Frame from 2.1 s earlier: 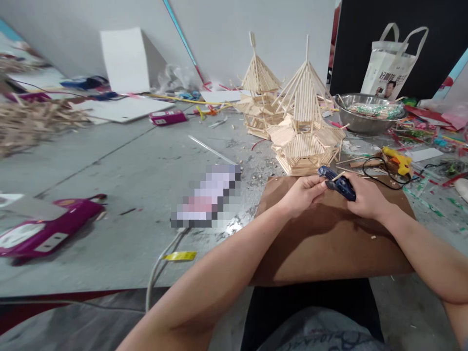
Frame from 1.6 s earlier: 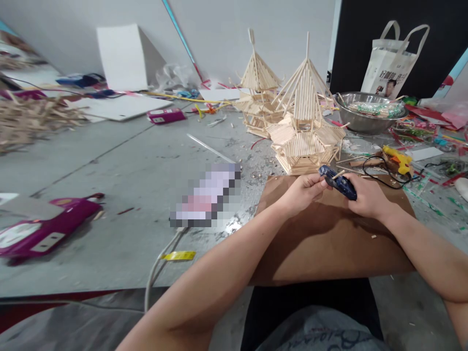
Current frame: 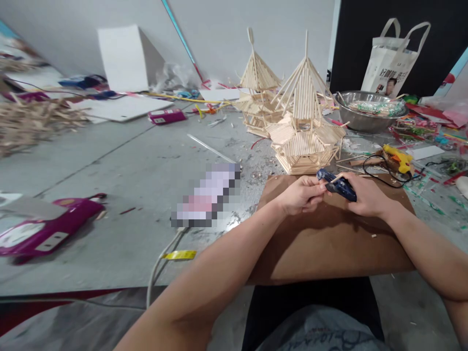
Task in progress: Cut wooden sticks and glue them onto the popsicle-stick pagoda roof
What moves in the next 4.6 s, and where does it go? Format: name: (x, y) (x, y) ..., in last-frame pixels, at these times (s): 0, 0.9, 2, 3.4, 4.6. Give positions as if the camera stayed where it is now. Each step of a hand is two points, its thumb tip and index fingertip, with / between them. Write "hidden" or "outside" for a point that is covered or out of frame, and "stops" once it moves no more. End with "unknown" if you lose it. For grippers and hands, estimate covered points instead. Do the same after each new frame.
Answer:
blue-handled cutters: (339, 185) (339, 186) (339, 184) (342, 181) (350, 171)
thin wooden stick: (331, 181) (331, 182) (332, 177) (321, 172) hidden
left hand: (328, 188)/(326, 195) (332, 188)/(323, 195) (331, 183)/(326, 190) (318, 176)/(319, 176) (332, 190)/(324, 201)
right hand: (348, 201)/(336, 179) (347, 201)/(336, 179) (348, 198)/(342, 185) (347, 196)/(335, 165) (336, 189)/(338, 190)

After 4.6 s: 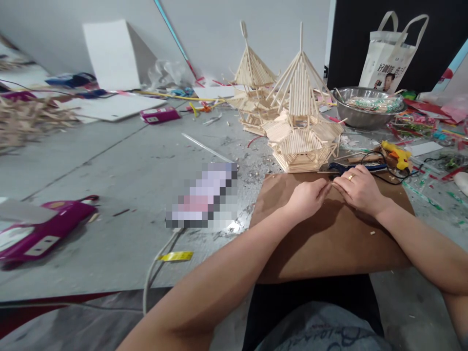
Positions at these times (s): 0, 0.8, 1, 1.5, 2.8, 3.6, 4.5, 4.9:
thin wooden stick: hidden (325, 175) (328, 177) (327, 172) (283, 105) (285, 110) stops
left hand: (330, 187)/(322, 199) (330, 174)/(325, 180) (330, 174)/(324, 180) (333, 173)/(333, 182) (277, 98)/(288, 124) (286, 109)/(289, 119) (283, 107)/(288, 118) (286, 111)/(287, 119)
right hand: (334, 187)/(337, 188) (336, 183)/(333, 183) (331, 191)/(332, 189) (332, 186)/(333, 197) (289, 105)/(281, 110) (276, 98)/(278, 97) (292, 109)/(281, 108) (290, 101)/(280, 104)

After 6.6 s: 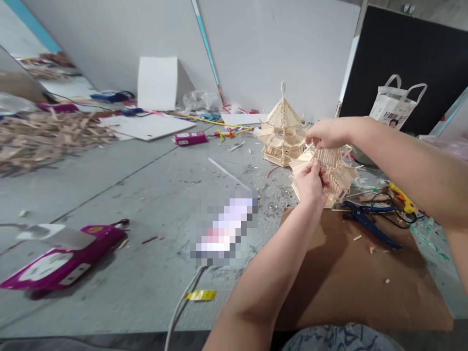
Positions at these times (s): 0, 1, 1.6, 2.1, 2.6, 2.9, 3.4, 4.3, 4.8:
yellow hot glue gun: (404, 198) (400, 191) (414, 180) (435, 165) (357, 149) (346, 150) (344, 149) (353, 136) (349, 137)
thin wooden stick: (315, 154) (317, 158) (317, 157) (302, 142) (314, 159) stops
left hand: (319, 158)/(319, 167) (320, 157)/(319, 167) (319, 160)/(318, 168) (304, 146)/(304, 159) (311, 166)/(313, 174) stops
right hand: (320, 145)/(307, 148) (402, 193)/(403, 193) unknown

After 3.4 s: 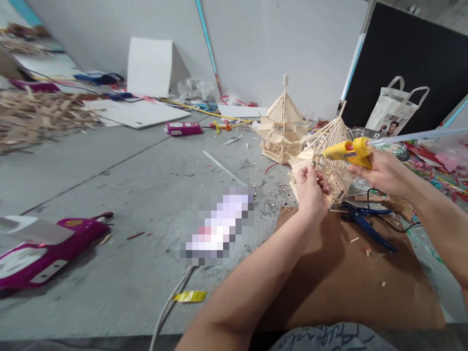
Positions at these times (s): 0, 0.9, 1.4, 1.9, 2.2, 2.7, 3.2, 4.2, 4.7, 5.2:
yellow hot glue gun: (352, 151) (362, 138) (358, 138) (359, 137) (357, 141) (357, 141) hidden (407, 167) (405, 188) (405, 202)
left hand: (313, 163)/(312, 172) (313, 162)/(313, 172) (314, 162)/(313, 171) (314, 160)/(314, 171) (315, 160)/(314, 170) (315, 159)/(314, 170) (321, 160)/(318, 170) stops
right hand: (348, 168)/(347, 159) (355, 157)/(357, 152) (350, 157)/(353, 150) (350, 155)/(353, 146) (350, 159)/(351, 152) (351, 159)/(353, 154) unknown

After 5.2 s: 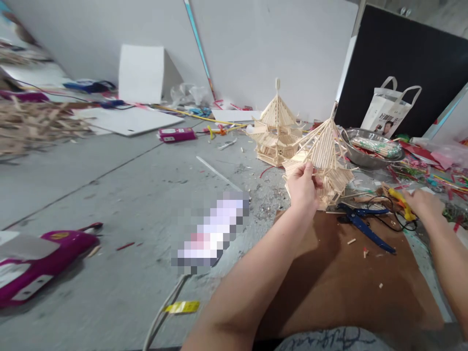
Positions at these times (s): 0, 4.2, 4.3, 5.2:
yellow hot glue gun: (401, 201) (412, 214) stops
left hand: (312, 159)/(311, 169) (309, 163)/(313, 169) (309, 164)/(313, 169) (329, 184)/(331, 192)

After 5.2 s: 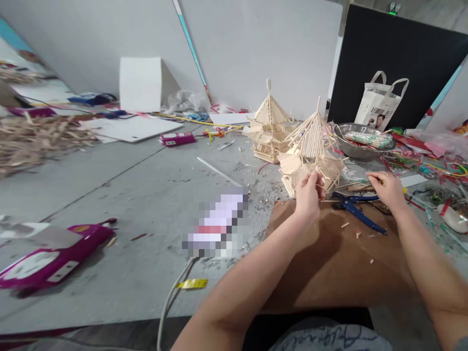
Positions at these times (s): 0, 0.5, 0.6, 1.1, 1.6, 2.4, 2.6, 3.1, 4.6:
thin wooden stick: (330, 201) (332, 202) (332, 203) (333, 203) (332, 203) (301, 159) (297, 157) (297, 157) hidden
thin wooden stick: hidden hidden hidden hidden (351, 182) (335, 168) (335, 167) (321, 173) hidden
left hand: (317, 171)/(320, 178) (324, 203)/(322, 210) (327, 207)/(327, 210) (326, 208)/(328, 207) (325, 207)/(328, 206) (299, 171)/(301, 177) (296, 168)/(298, 173) (296, 168)/(299, 173) (297, 169)/(300, 167)
right hand: (370, 177)/(363, 175) (367, 187)/(363, 187) (360, 187)/(357, 187) (344, 193)/(342, 192) (353, 177)/(353, 178) (324, 171)/(326, 174) (323, 174)/(326, 178) (324, 180)/(326, 183) (299, 160)/(302, 163)

